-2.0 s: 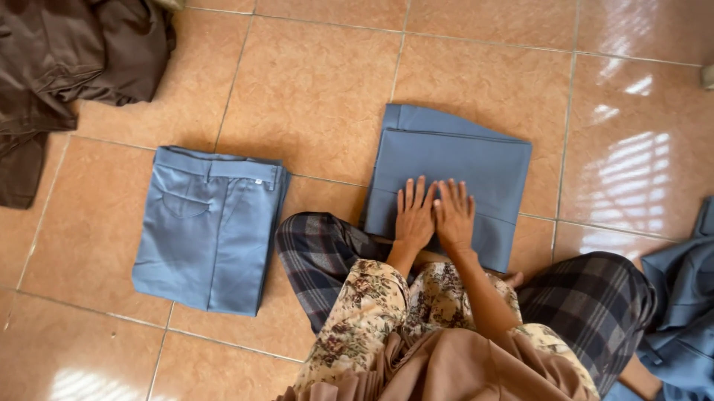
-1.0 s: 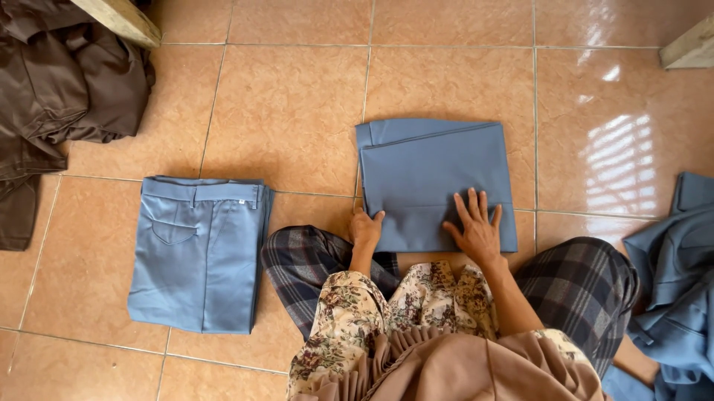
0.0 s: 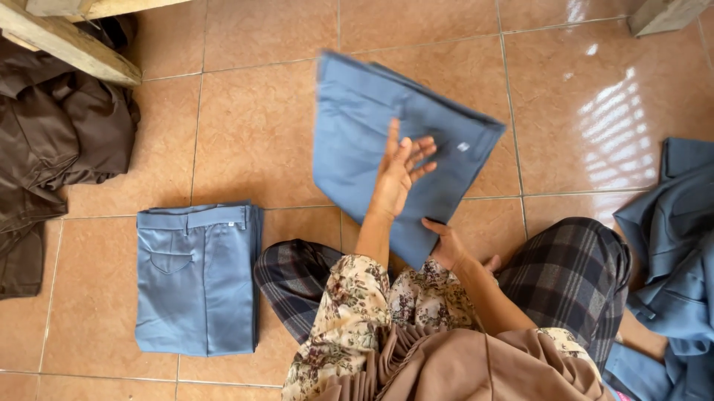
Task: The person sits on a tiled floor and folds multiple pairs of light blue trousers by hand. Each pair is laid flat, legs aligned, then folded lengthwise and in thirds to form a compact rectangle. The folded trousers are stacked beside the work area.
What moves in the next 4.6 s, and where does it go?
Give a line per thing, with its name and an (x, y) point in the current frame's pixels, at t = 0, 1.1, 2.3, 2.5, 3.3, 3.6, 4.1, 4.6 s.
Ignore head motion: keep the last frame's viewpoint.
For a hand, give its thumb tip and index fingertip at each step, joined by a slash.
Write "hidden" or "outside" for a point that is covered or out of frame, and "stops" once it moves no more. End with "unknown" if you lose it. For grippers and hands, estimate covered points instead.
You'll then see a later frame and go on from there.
light blue trousers: (396, 150) (371, 192) (189, 279) (183, 282) (154, 278) stops
left hand: (407, 145)/(392, 129) (341, 216)/(335, 204) (234, 337)/(222, 350) (221, 339)/(188, 365) (311, 197)/(280, 183) (282, 207)/(250, 197) (414, 176)/(393, 152) (628, 246)/(629, 207)
right hand: (421, 221)/(423, 214) (465, 153)/(462, 146) (252, 214)/(253, 192) (254, 214)/(247, 193) (331, 192)/(326, 163) (310, 200)/(304, 172) (431, 182)/(447, 155) (653, 264)/(703, 255)

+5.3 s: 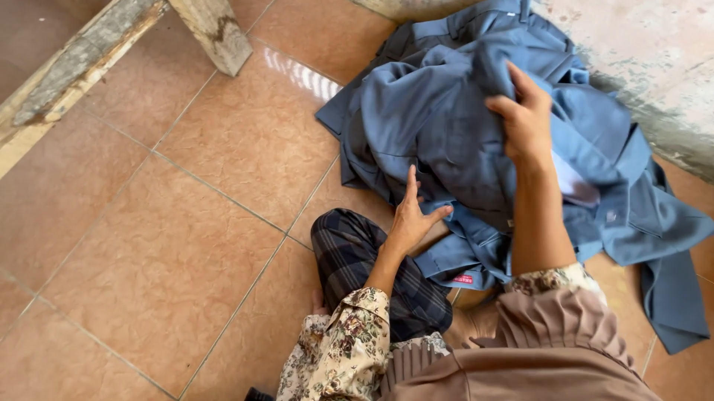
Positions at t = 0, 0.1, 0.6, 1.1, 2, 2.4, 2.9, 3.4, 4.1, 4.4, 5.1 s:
light blue trousers: (547, 162) (510, 148) (468, 177) (446, 176) (361, 228) (351, 220) (272, 248) (214, 300) (168, 361) (174, 366) (154, 371)
left hand: (449, 209)/(409, 166) (437, 202)/(397, 165) (303, 208)/(303, 202) (318, 208)/(305, 203) (214, 234)/(204, 236) (197, 250)/(187, 245) outside outside outside outside outside
right hand: (486, 104)/(498, 63) (424, 93)/(426, 43) (355, 135)/(342, 120) (388, 189)/(385, 172) (237, 260)/(232, 257) (287, 268)/(262, 256) (205, 348)/(177, 352) (180, 379)/(175, 378) (246, 352)/(225, 355) (286, 329)/(247, 329) (289, 267)/(284, 277)

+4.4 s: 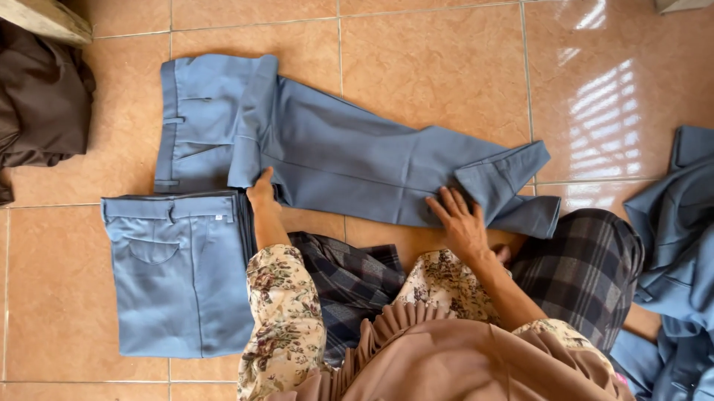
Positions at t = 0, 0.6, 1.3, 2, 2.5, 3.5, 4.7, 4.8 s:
light blue trousers: (357, 162) (368, 154) (369, 142) (358, 153) (373, 102) (344, 154) (394, 144) (384, 138)
left hand: (270, 166)/(257, 184) (222, 154)/(223, 164) (231, 151)/(235, 152) (210, 150)/(223, 155) (153, 97)/(174, 98) (319, 161)/(315, 146) (464, 161)/(471, 157) (406, 147)/(421, 150)
right hand: (447, 232)/(430, 200) (523, 203)/(510, 205) (591, 150)/(579, 132) (487, 215)/(505, 206) (610, 65)/(616, 54) (517, 151)/(540, 150) (517, 110)/(534, 99) (448, 126)/(468, 112)

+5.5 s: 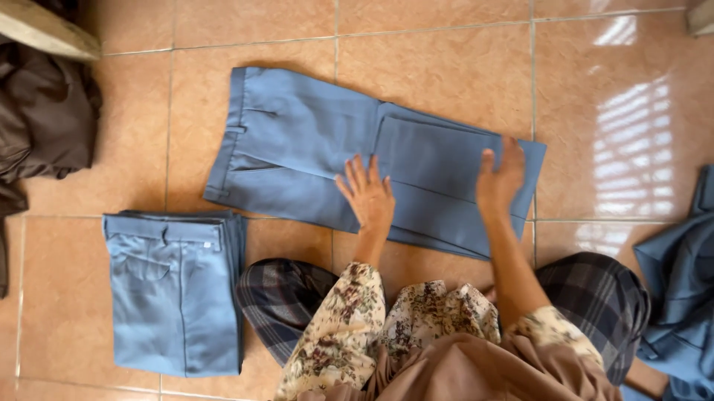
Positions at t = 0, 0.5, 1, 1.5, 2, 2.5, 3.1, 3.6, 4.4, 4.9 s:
light blue trousers: (377, 162) (377, 162) (370, 163) (454, 203) (420, 185) (423, 188) (419, 197) (419, 197) (419, 197) (425, 201)
left hand: (386, 180)/(375, 160) (399, 171)/(394, 150) (381, 219)/(372, 196) (472, 242)/(468, 221) (355, 204)/(346, 196) (352, 227)/(338, 213) (381, 216)/(372, 195) (380, 220)/(370, 196) (376, 217)/(369, 195) (372, 230)/(341, 219)
right hand: (484, 152)/(500, 138) (522, 166)/(547, 149) (503, 226)/(526, 208) (539, 211)/(545, 182) (420, 225)/(427, 199) (460, 227)/(467, 208) (433, 222)/(438, 201) (365, 209)/(368, 184) (455, 224)/(464, 201) (419, 268)/(438, 223)

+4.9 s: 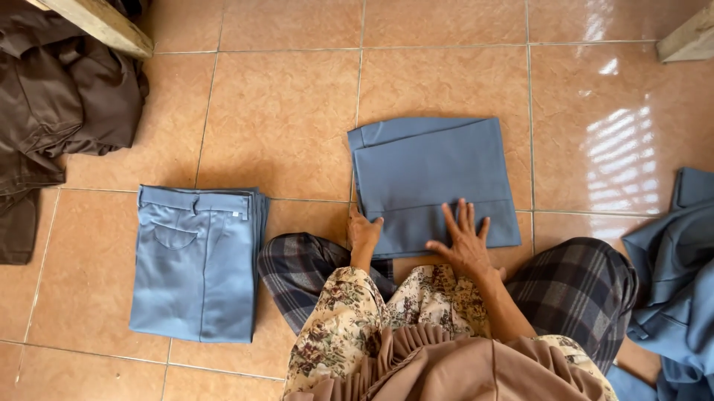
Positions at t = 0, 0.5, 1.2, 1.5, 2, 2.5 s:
light blue trousers: (433, 187) (384, 195) (439, 174) (430, 175) (351, 184) (194, 252)
left hand: (381, 219)/(353, 208) (367, 191)/(341, 186) (395, 220)/(389, 234) (405, 221)/(396, 217) (287, 225)/(277, 201) (206, 322)/(184, 329)
right hand: (426, 243)/(444, 204) (414, 250)/(411, 226) (450, 216)/(438, 216) (478, 199)/(461, 199) (424, 128)/(417, 112) (248, 190)/(258, 172)

